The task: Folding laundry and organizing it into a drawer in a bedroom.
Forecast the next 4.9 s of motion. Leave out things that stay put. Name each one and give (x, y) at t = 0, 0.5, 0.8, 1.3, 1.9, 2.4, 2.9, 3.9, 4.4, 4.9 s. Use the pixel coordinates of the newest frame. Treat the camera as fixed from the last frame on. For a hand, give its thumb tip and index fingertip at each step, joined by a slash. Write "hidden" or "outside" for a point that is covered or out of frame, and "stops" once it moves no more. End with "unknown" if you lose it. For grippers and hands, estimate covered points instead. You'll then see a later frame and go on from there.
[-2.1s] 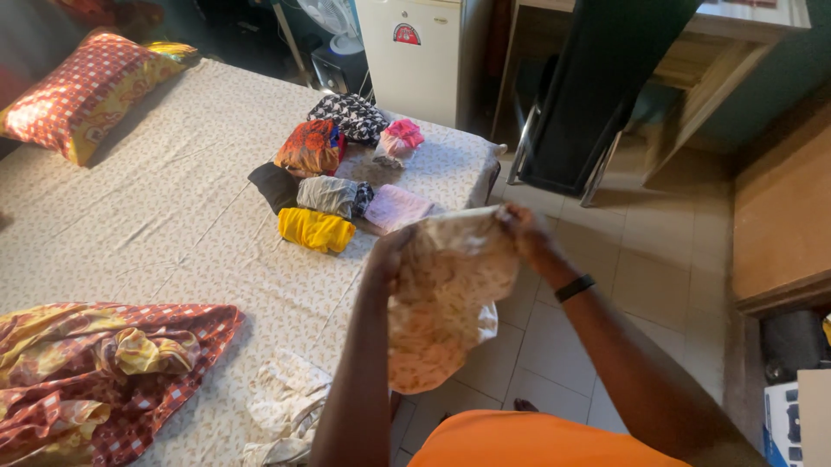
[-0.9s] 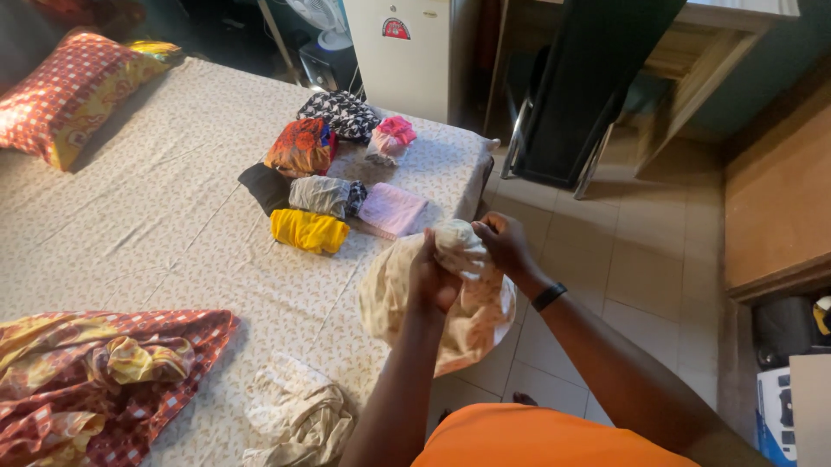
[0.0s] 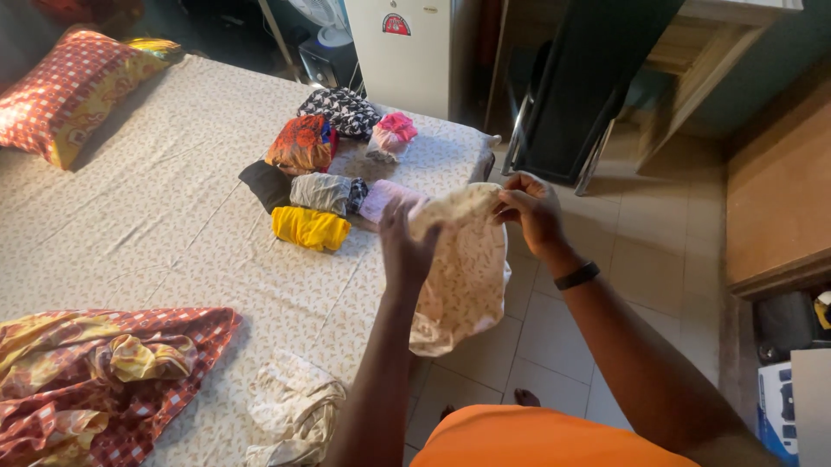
cream leaf-patterned pillowcase: (460, 269) (472, 281) (484, 255) (472, 257) (454, 276) (494, 284) (504, 314) (463, 295) (484, 294) (507, 287)
left hand: (438, 221)/(417, 203) (447, 166)/(456, 181) (435, 202)/(405, 180) (409, 217)/(424, 212) (382, 227)/(411, 216) (462, 239)/(447, 228) (458, 221)/(476, 212) (418, 231)/(438, 217) (468, 224)/(455, 202) (476, 210)/(482, 215)
right hand: (502, 190)/(504, 193) (495, 216)/(498, 213) (518, 202)/(507, 198) (544, 174)/(550, 172) (477, 226)/(471, 218) (505, 202)/(506, 203) (515, 195)/(532, 199) (476, 225)/(481, 225) (505, 202)/(509, 202) (506, 208)/(505, 204)

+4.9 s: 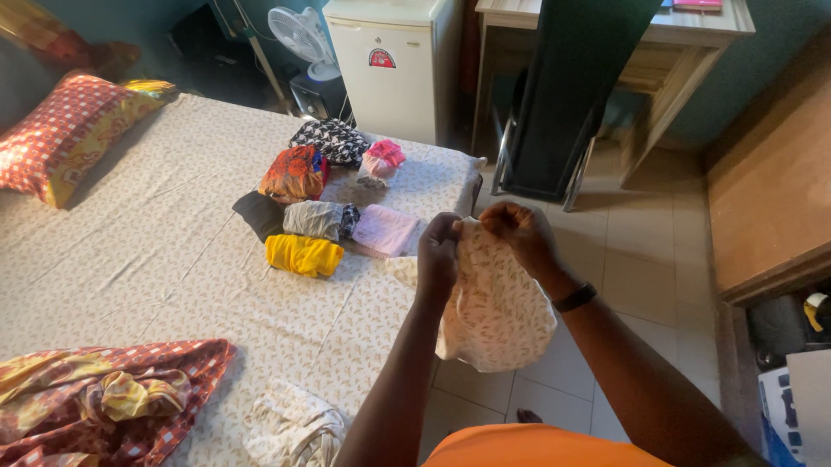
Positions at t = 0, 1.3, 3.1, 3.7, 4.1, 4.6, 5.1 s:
cream leaf-patterned pillowcase: (493, 298) (527, 259) (623, 288) (554, 245) (546, 227) (569, 243) (601, 240)
left hand: (459, 225)/(465, 230) (380, 233)/(379, 232) (542, 266)/(530, 237) (498, 194)/(496, 192) (451, 202)/(452, 200) (575, 220)/(561, 167) (491, 243)/(493, 247)
right hand: (487, 222)/(486, 218) (658, 141)/(663, 136) (655, 203)/(651, 205) (704, 189)/(707, 193) (698, 175)/(707, 174) (592, 188)/(588, 181) (683, 148)/(699, 141)

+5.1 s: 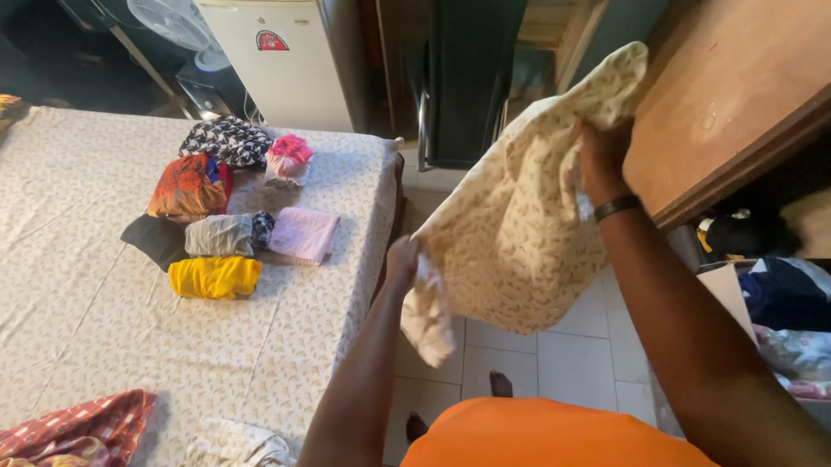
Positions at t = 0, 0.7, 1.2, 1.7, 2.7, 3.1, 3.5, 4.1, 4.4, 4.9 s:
cream leaf-patterned pillowcase: (519, 221) (466, 281) (486, 259) (495, 254) (485, 211) (491, 218) (500, 222) (497, 213) (536, 208) (534, 205)
left hand: (416, 238)/(419, 241) (456, 182)/(455, 184) (433, 160)/(421, 162) (401, 190)/(397, 193) (364, 167)/(362, 169) (354, 175)/(358, 176) (387, 158)/(396, 158) (363, 164)/(363, 171) (500, 200)/(482, 160) (506, 139)/(509, 151)
right hand: (581, 119)/(595, 110) (489, 210)/(511, 211) (522, 252)/(526, 234) (648, 231)/(649, 233) (639, 184)/(646, 172) (683, 172)/(685, 173) (632, 141)/(635, 141) (642, 135)/(646, 135) (614, 120)/(617, 119) (666, 169)/(663, 178)

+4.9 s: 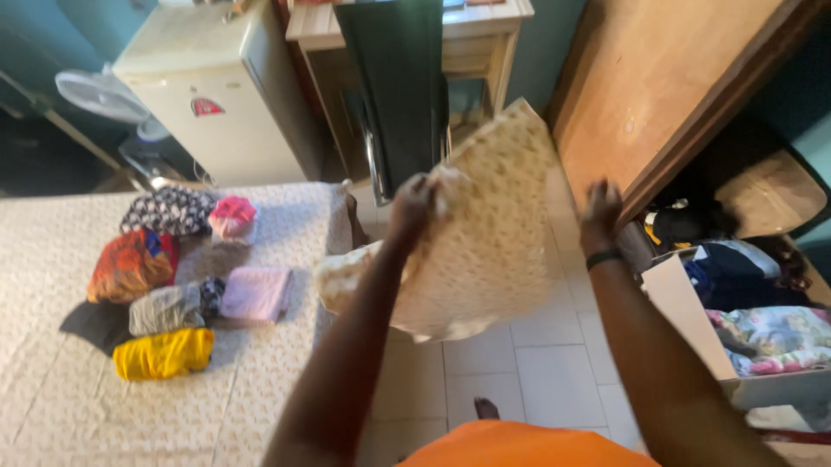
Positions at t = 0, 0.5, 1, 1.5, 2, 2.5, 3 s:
cream leaf-patterned pillowcase: (474, 240) (365, 259) (254, 315) (232, 370) (218, 365) (308, 311) (386, 284)
left hand: (436, 183)/(442, 193) (308, 171)/(329, 168) (59, 286)/(83, 268) outside outside (111, 396)/(92, 400) (373, 202)/(376, 199)
right hand: (592, 185)/(591, 193) (462, 312)/(461, 308) (367, 304)/(361, 317) (378, 286)/(373, 285) (403, 212)/(392, 203) (434, 173)/(426, 153) (389, 215)/(362, 179)

